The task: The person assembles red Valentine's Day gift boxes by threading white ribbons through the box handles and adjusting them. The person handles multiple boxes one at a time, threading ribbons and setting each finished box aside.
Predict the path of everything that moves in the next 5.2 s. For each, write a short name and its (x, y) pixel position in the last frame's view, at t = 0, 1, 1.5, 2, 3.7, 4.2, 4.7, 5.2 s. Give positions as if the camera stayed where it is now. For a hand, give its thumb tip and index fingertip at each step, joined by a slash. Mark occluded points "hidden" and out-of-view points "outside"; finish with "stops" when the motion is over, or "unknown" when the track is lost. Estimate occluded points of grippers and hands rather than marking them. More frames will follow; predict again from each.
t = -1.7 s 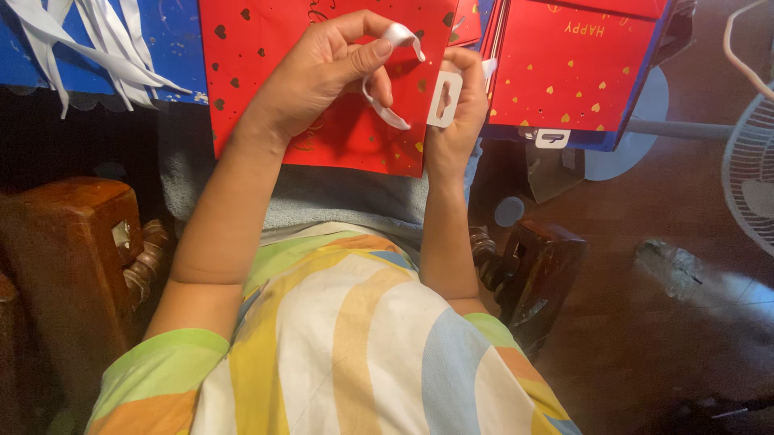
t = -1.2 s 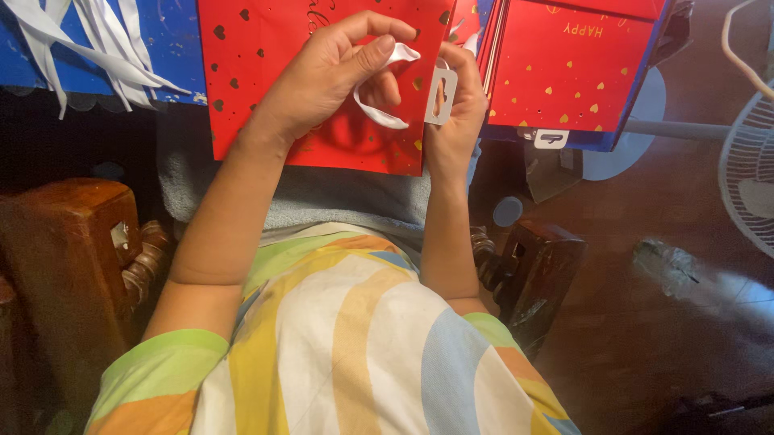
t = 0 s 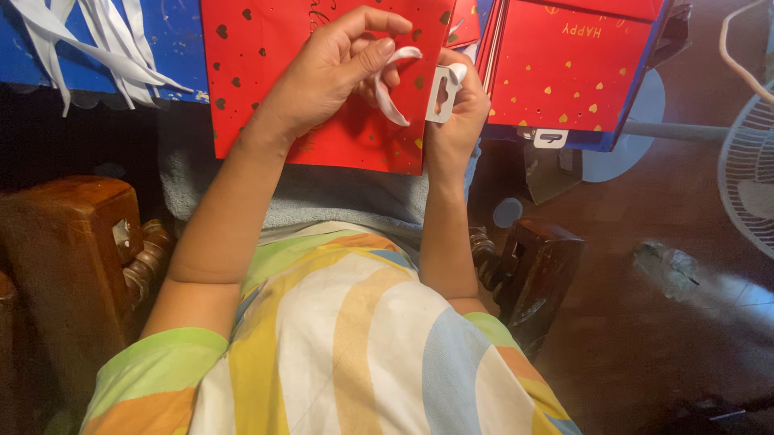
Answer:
red gift bag with gold hearts: (324, 58) (324, 64) (321, 54) (324, 54) outside outside stops
white ribbon: (380, 75) (412, 77) (392, 68) (358, 105) hidden hidden hidden hidden
red gift bag with gold hearts: (574, 43) (574, 43) (574, 43) (574, 43) (574, 43) (574, 43) (586, 51) (602, 69)
left hand: (391, 44)/(410, 30) (433, 132)/(412, 40) (381, 109)/(358, 106) (350, 144)/(321, 153) (386, 103)/(390, 67) (445, 113)/(460, 95) (498, 140)/(508, 107) (542, 80)/(538, 76)
right hand: (419, 76)/(431, 53) (470, 64)/(467, 56) (430, 150)/(406, 126) (399, 133)/(393, 120) outside (498, 71)/(503, 44) (539, 116)/(546, 99) (569, 140)/(620, 127)

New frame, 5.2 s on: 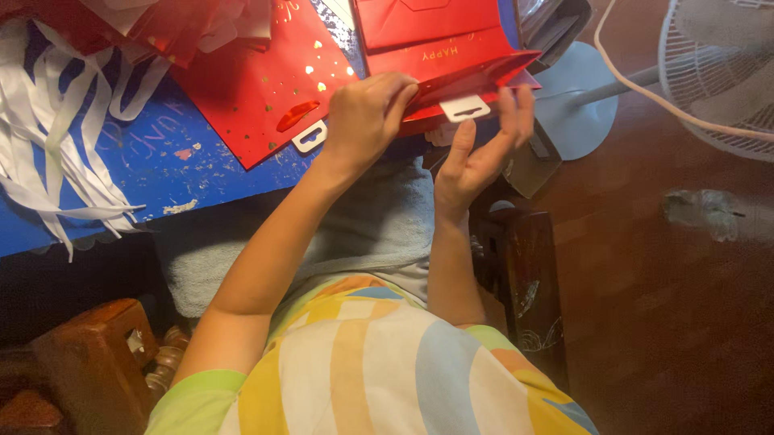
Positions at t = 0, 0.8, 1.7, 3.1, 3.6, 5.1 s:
red gift bag with gold hearts: (441, 54) (276, 121) (336, 91) (285, 141) (282, 138) (222, 146)
left hand: (418, 85)/(414, 83) (265, 171)/(256, 171) (247, 75)/(237, 75) (308, 150)/(277, 95) (298, 137)/(252, 85) (253, 174)/(240, 171)
right hand: (467, 122)/(505, 93) (337, 173)/(328, 176) (342, 118)/(349, 117) (345, 115)/(329, 62) (303, 129)/(285, 88) (297, 144)/(287, 137)

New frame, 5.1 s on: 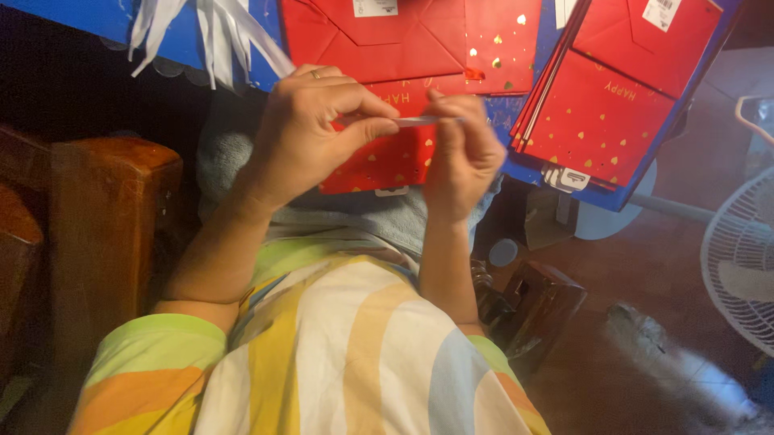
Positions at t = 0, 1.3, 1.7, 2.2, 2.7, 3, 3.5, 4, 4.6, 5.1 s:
red gift bag with gold hearts: (381, 82) (378, 89) (424, 104) (420, 107) stops
white ribbon: (351, 116) (596, 188) (587, 238) (451, 183) (455, 191) (456, 189) (431, 165) (420, 152) (407, 146) (401, 150)
left hand: (391, 129)/(380, 118) (363, 187)/(377, 160) (416, 137)/(413, 131) (419, 149)/(421, 142) (417, 157)/(420, 147) (413, 160)/(415, 151) (411, 151)/(412, 146) (405, 140)/(409, 134) (416, 160)/(410, 156) (413, 161)/(418, 155)
right hand: (442, 123)/(437, 110) (682, 281)/(696, 265) (569, 251)/(585, 224) (431, 166)/(442, 161) (423, 170)/(434, 167) (424, 166)/(434, 166) (454, 159)/(447, 158) (449, 161)/(432, 159) (433, 168)/(424, 159) (416, 176)/(421, 160)

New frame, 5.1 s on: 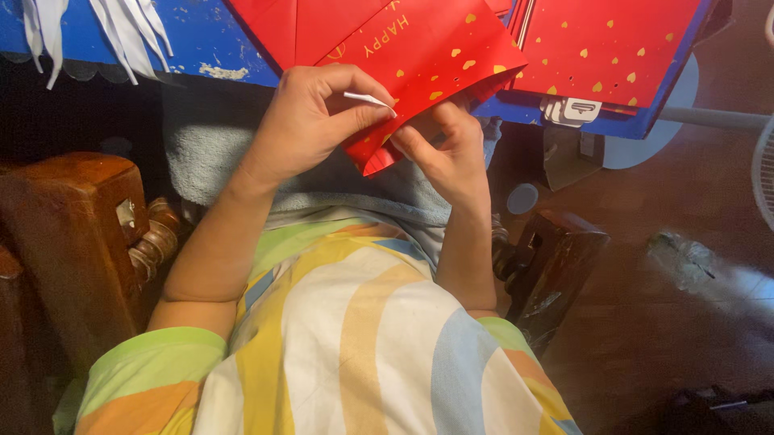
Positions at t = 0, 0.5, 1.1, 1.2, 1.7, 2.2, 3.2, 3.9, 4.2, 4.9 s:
white ribbon: (373, 101) (380, 101) (388, 103) (388, 103) (381, 90) (372, 83) (372, 83) (354, 65) (346, 53) (364, 67)
left hand: (385, 112)/(390, 103) (386, 112)/(391, 104) (384, 105)/(396, 100) (385, 106)/(399, 98) (380, 86)/(388, 85) (360, 51)/(372, 51) (387, 125)/(393, 109) (379, 98)/(386, 86) (361, 74)/(367, 62) (390, 130)/(390, 92)
right hand: (398, 128)/(399, 108) (399, 127)/(405, 112) (403, 132)/(412, 121) (405, 133)/(414, 122) (408, 130)/(414, 116) (409, 133)/(411, 119) (406, 134)/(406, 121) (402, 133)/(406, 118) stops

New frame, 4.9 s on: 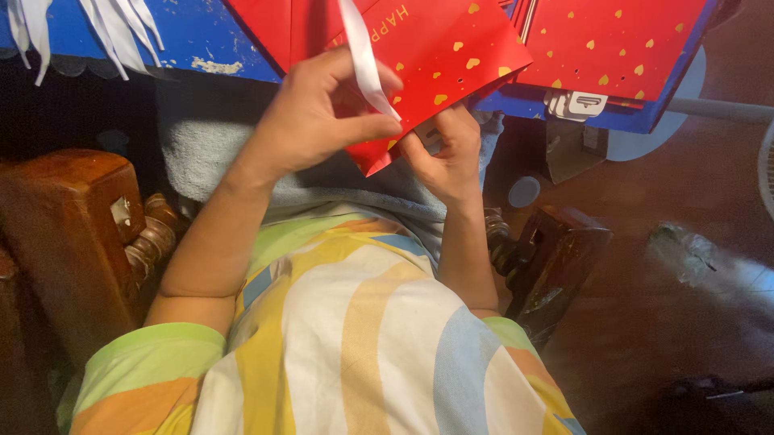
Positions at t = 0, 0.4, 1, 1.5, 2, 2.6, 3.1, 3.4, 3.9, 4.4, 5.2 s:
red gift bag with gold hearts: (381, 33) (381, 32) (380, 33) (380, 32) (376, 32) (373, 32) (378, 31) (373, 30) (368, 21) (365, 17) (376, 13)
white ribbon: (363, 58) (349, 54) (329, 58) (346, 73) (271, 70) (212, 77) (338, 151) (343, 157) (350, 158) (358, 160) (342, 138)
left hand: (390, 123)/(390, 84) (385, 97)/(383, 93) (381, 109)/(381, 71) (290, 15)/(312, 21) outside/(154, 42) outside/(91, 44) (412, 62)/(414, 58) (422, 84)/(423, 72) (434, 87)/(423, 80) (436, 89)/(427, 76) (424, 62)/(393, 101)
right hand: (401, 127)/(404, 105) (400, 127)/(406, 101) (403, 128)/(406, 104) (431, 124)/(416, 106) (456, 104)/(484, 65) (465, 101)/(484, 67) (433, 101)/(467, 72) (434, 105)/(451, 86) (445, 110)/(441, 106) (445, 95)/(443, 102) (485, 103)/(473, 104)

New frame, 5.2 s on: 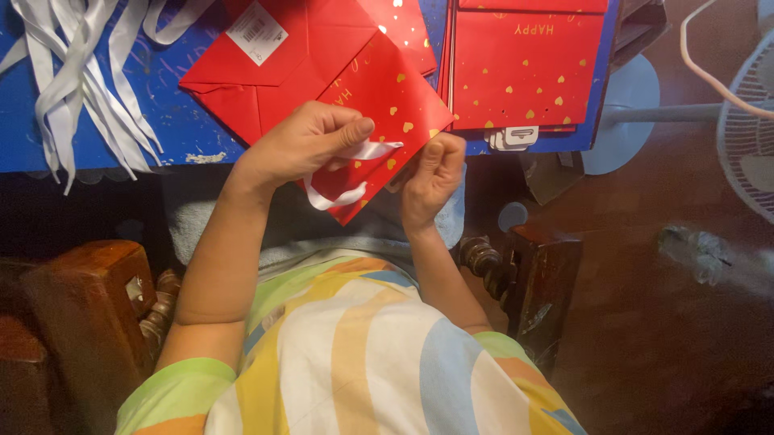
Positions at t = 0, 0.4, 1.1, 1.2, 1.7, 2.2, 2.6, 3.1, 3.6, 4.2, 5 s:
white ribbon: (314, 191) (314, 187) (315, 197) (315, 194) (324, 135) (352, 112) (368, 123) (384, 112) (386, 106) (361, 110) (365, 123)
left hand: (368, 122)/(351, 155) (367, 109)/(368, 140) (391, 132)/(386, 139) (388, 126)/(384, 131) (349, 96)/(359, 94) (332, 98)/(348, 91) (357, 132)/(365, 104) (371, 134)/(377, 100) (374, 125)/(373, 96) (356, 112)/(355, 91) (369, 124)/(372, 98)
right hand: (431, 144)/(423, 146) (402, 146)/(409, 139) (409, 146)/(404, 142) (415, 145)/(406, 144) (433, 152)/(433, 154) (456, 149)/(452, 153) (449, 147)/(446, 150) (450, 150)/(459, 142) (354, 173)/(365, 166) (419, 170)/(430, 137) (431, 147)/(432, 145)

